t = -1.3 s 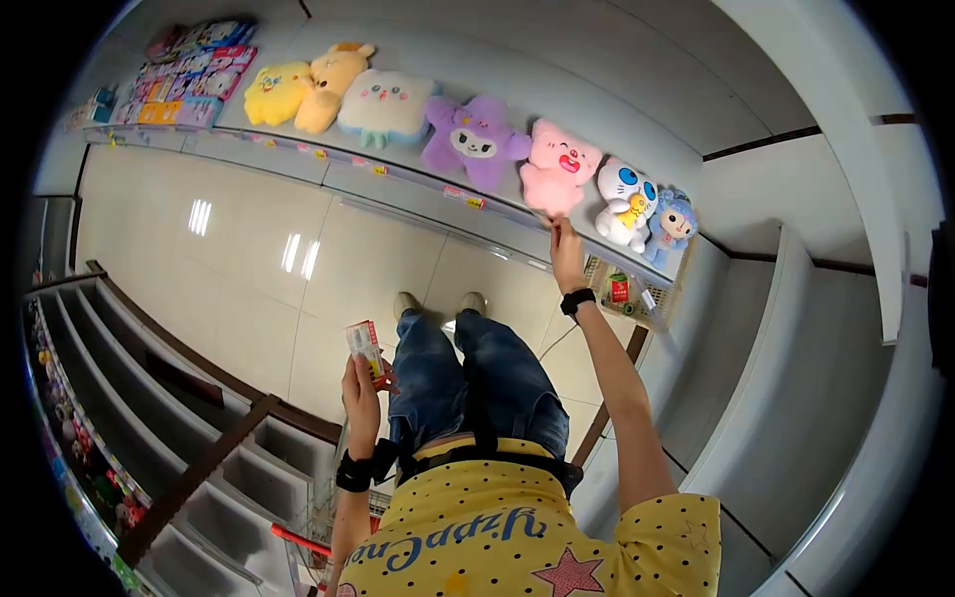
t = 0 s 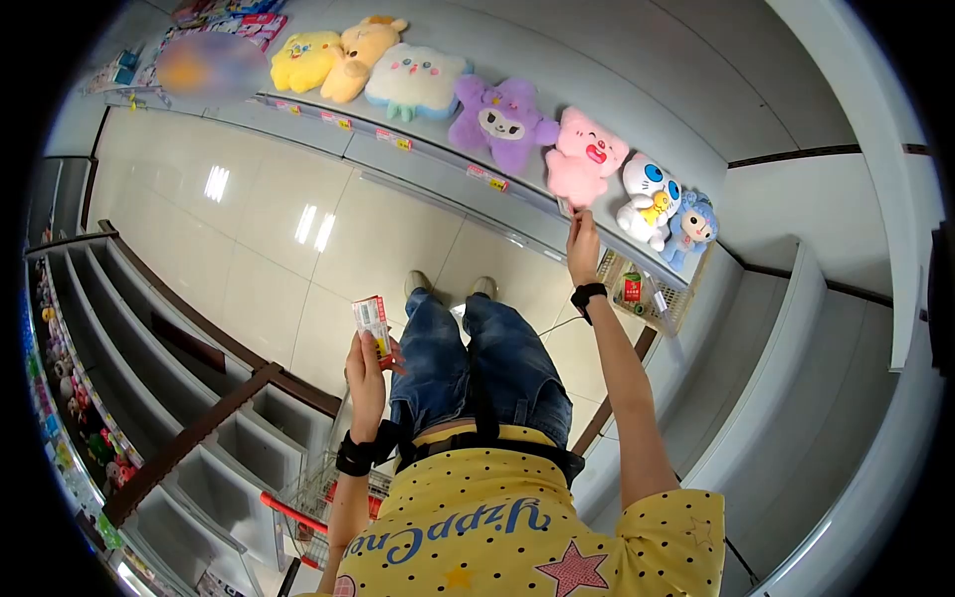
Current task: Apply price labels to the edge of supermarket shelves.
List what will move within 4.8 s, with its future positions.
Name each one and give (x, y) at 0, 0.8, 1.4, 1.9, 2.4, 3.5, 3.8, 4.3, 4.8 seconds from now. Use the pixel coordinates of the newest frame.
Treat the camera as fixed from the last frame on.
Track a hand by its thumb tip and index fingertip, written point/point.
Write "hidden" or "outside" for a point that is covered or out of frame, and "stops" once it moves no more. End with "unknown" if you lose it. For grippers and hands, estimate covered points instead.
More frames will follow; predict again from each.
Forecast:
stack of price labels: (373, 327) (374, 341) (373, 350) (378, 354) (401, 343) (376, 403) (439, 403) (545, 404) (569, 405)
red and yellow price label: (570, 210) (561, 210) (544, 204) (545, 206) (554, 212) stops
red and yellow price label: hidden hidden hidden hidden hidden hidden hidden (581, 450) (609, 445)
left hand: (365, 330)/(387, 329) (366, 344)/(388, 341) (366, 356)/(388, 352) (370, 356)/(392, 353) (389, 351)/(410, 350) (372, 409)/(390, 403) (427, 408)/(439, 400) (547, 418)/(556, 411) (574, 419)/(580, 410)
right hand: (575, 217)/(577, 214) (568, 216)/(568, 211) (558, 208)/(558, 202) (555, 208)/(555, 207) (433, 343)/(432, 323) (398, 426)/(398, 401) (460, 423)/(470, 389) (587, 422)/(588, 406) (593, 421)/(586, 413)

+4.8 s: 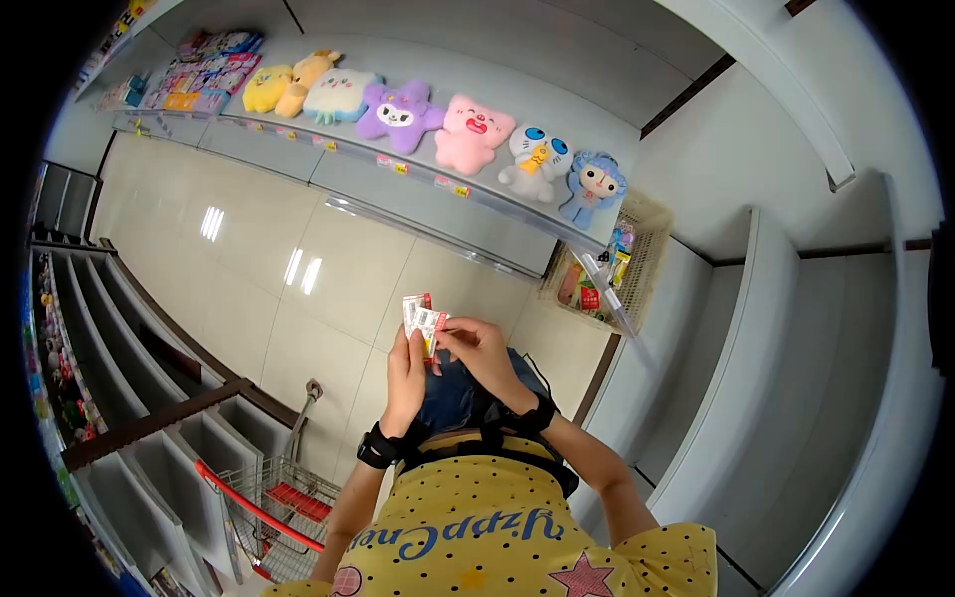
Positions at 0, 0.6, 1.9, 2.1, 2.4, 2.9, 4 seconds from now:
stack of price labels: (415, 313) (371, 319) (344, 345) (346, 339) (359, 315) (394, 305) (392, 297)
red and yellow price label: (428, 330) (525, 213) (504, 204) (504, 207) (511, 210) stops
left hand: (418, 327)/(433, 326) (367, 326)/(386, 323) (337, 347)/(356, 346) (340, 342)/(359, 339) (352, 319)/(372, 318) (386, 307)/(407, 308) (391, 311)/(410, 309)
right hand: (440, 332)/(437, 327) (531, 213)/(532, 211) (512, 208)/(513, 207) (511, 215)/(512, 210) (449, 249)/(448, 234) (410, 288)/(400, 271) (423, 307)/(418, 301)

